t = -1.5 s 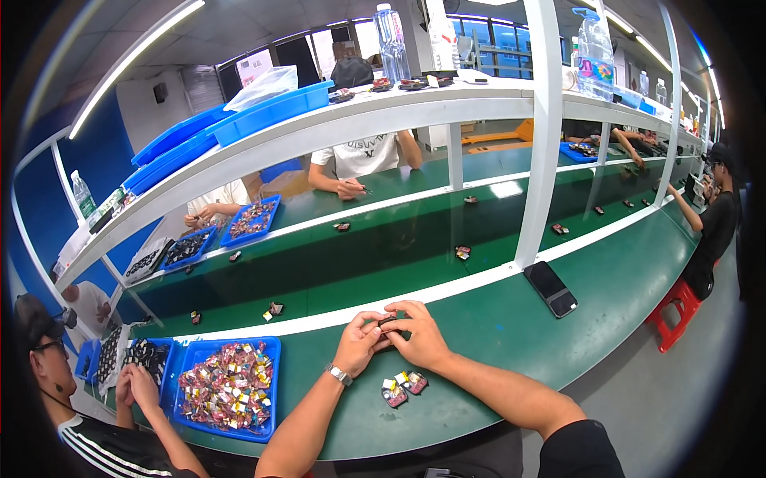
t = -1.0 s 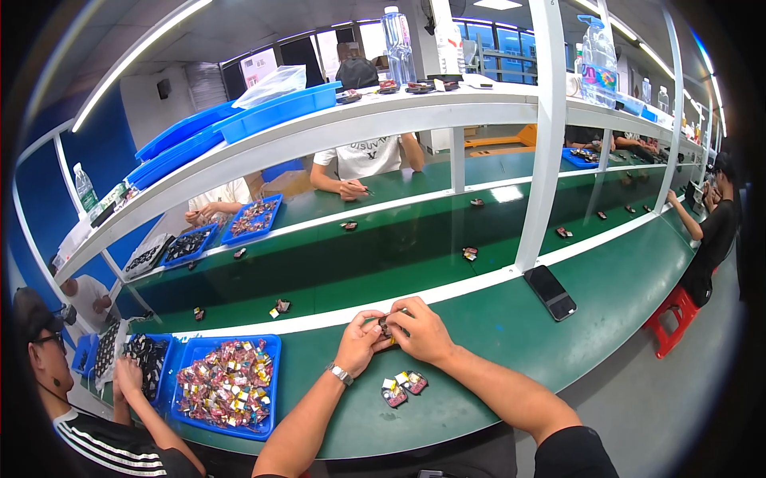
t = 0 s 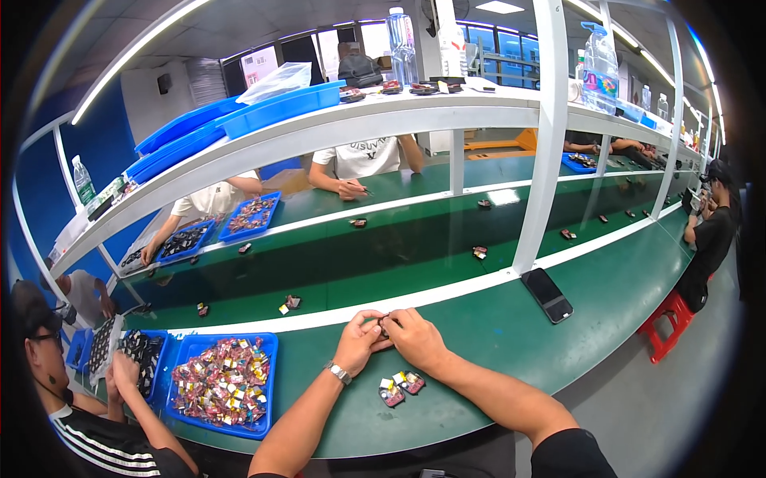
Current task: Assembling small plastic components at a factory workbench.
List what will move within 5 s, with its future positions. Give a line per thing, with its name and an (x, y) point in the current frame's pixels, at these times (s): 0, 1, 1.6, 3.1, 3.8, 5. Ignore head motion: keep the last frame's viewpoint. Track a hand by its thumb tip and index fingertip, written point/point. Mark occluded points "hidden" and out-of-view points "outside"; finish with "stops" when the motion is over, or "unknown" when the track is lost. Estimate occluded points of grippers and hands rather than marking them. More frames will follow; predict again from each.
small black and red wired component: (384, 326) (476, 260) stops
small black and red wired component: (290, 304) (280, 308) (343, 330) (375, 330) (375, 327) (384, 322)
left hand: (381, 326)/(382, 316) (320, 308)/(316, 311) (352, 304)/(364, 310) (377, 329)/(380, 319) stops
right hand: (393, 333)/(390, 324) (336, 300)/(341, 273) (382, 335)/(366, 295) (388, 336)/(386, 332) (385, 331)/(382, 325) (382, 335)/(377, 328)

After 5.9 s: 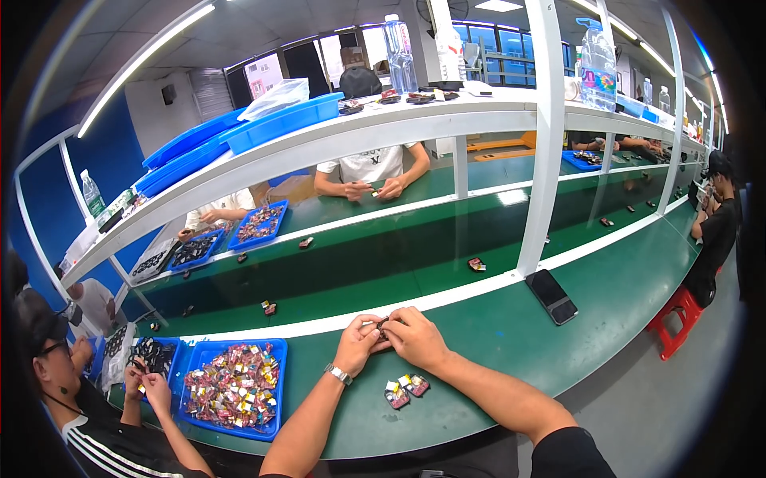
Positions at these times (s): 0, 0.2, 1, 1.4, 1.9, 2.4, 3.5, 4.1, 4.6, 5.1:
small black and red wired component: (383, 331) (379, 332) (373, 303) (451, 264) stops
small black and red wired component: (415, 385) (415, 385) (415, 385) (415, 385) (406, 363) (390, 330) (392, 334) (387, 334) stops
left hand: (378, 330)/(379, 320) (380, 330)/(381, 320) (365, 321)/(364, 309) (370, 324)/(373, 317) (394, 335)/(401, 336) (384, 330)/(391, 319) (386, 337)/(390, 322) (382, 332)/(387, 323) stops
right hand: (390, 334)/(388, 328) (390, 335)/(388, 330) (390, 304)/(388, 295) (415, 340)/(421, 317) (418, 367)/(403, 345) (393, 331)/(388, 318) (398, 340)/(394, 335) (391, 340)/(388, 334) stops

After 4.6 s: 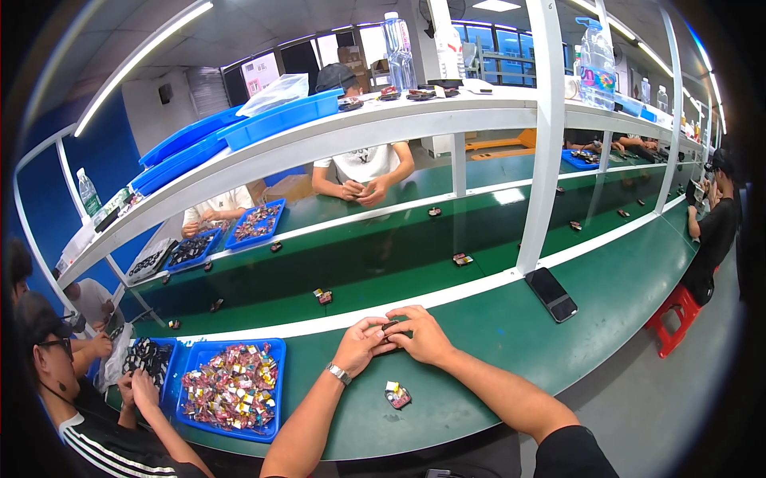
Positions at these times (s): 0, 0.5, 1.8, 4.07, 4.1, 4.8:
small black and red wired component: (388, 333) (385, 331) (387, 330) (439, 266) stops
small black and red wired component: (397, 396) (397, 396) (397, 396) (389, 333) stops

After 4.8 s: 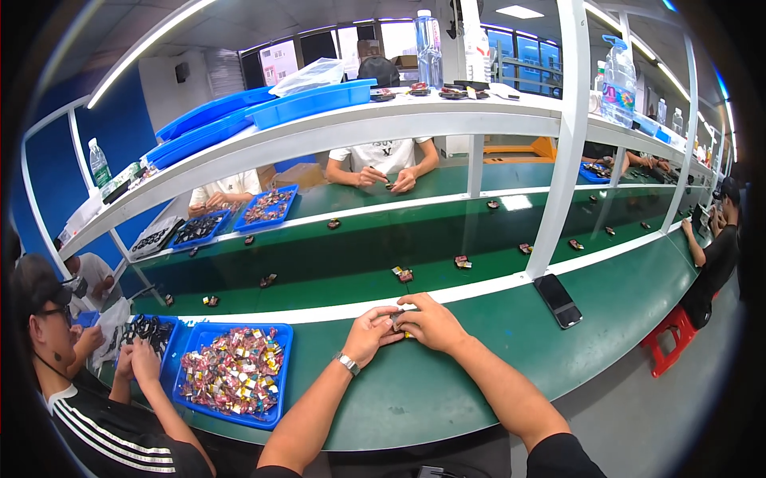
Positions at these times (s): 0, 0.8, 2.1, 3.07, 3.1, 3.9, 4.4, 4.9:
small black and red wired component: (402, 324) (408, 323) (410, 317) (404, 318) (404, 318) (415, 307) (416, 275) (428, 262)
small black and red wired component: (402, 274) (402, 274) (402, 274) (402, 274) (402, 274) (402, 274) (402, 274) (482, 257)
left hand: (393, 321)/(395, 309) (392, 324)/(396, 313) (389, 322)/(391, 313) (389, 320)/(392, 309) (389, 320)/(392, 309) (382, 320)/(384, 308) (379, 313)/(381, 303) (386, 318)/(389, 311)
right hand: (405, 328)/(403, 321) (402, 331)/(400, 327) (396, 331)/(392, 324) (401, 327)/(398, 319) (402, 327)/(398, 318) (396, 331)/(393, 317) (404, 284)/(406, 269) (471, 271)/(485, 259)

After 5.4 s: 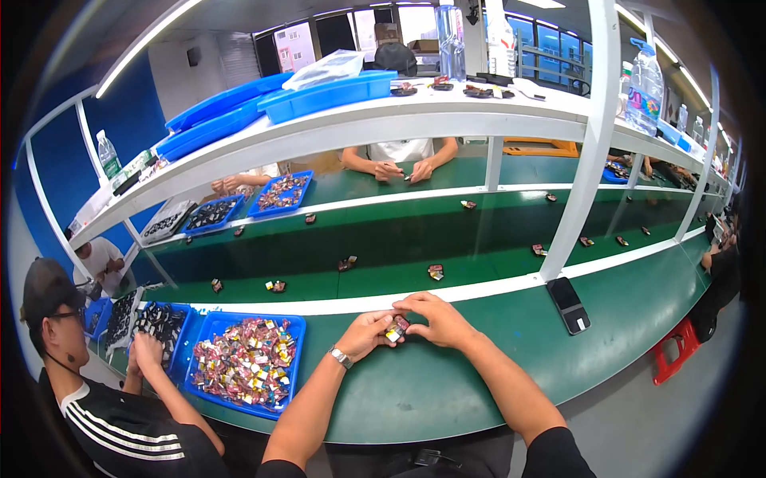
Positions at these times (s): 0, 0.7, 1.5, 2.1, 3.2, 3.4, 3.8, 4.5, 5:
right hand: (411, 329)/(399, 304) (408, 325)/(405, 316) (404, 327)/(403, 322) (401, 329)/(398, 321) (399, 327)/(393, 320) (400, 326)/(395, 320) stops

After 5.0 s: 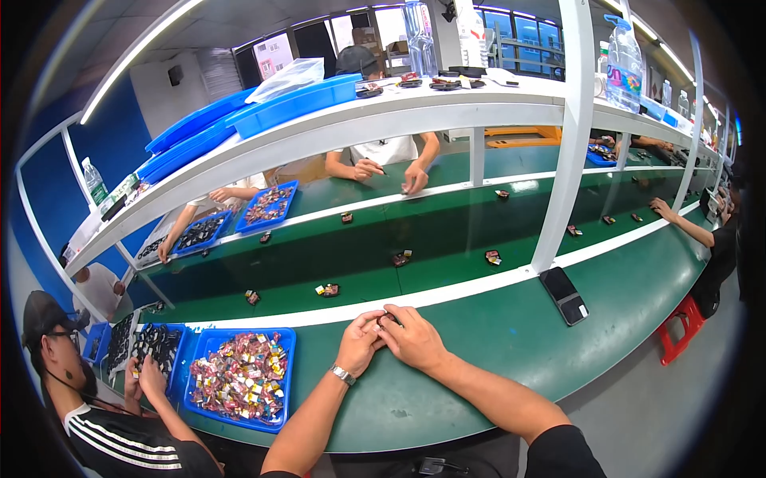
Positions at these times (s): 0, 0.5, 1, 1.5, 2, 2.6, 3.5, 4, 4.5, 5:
small black and red wired component: (383, 323) (420, 304) (458, 283) (495, 262) stops
small black and red wired component: (401, 257) (401, 257) (384, 268) (361, 335) (388, 338) (388, 343) (393, 338) stops
right hand: (387, 333)/(386, 323) (418, 275)/(422, 253) (407, 275)/(405, 252) (391, 328)/(387, 313) (400, 337)/(399, 329) (395, 340)/(392, 333) stops

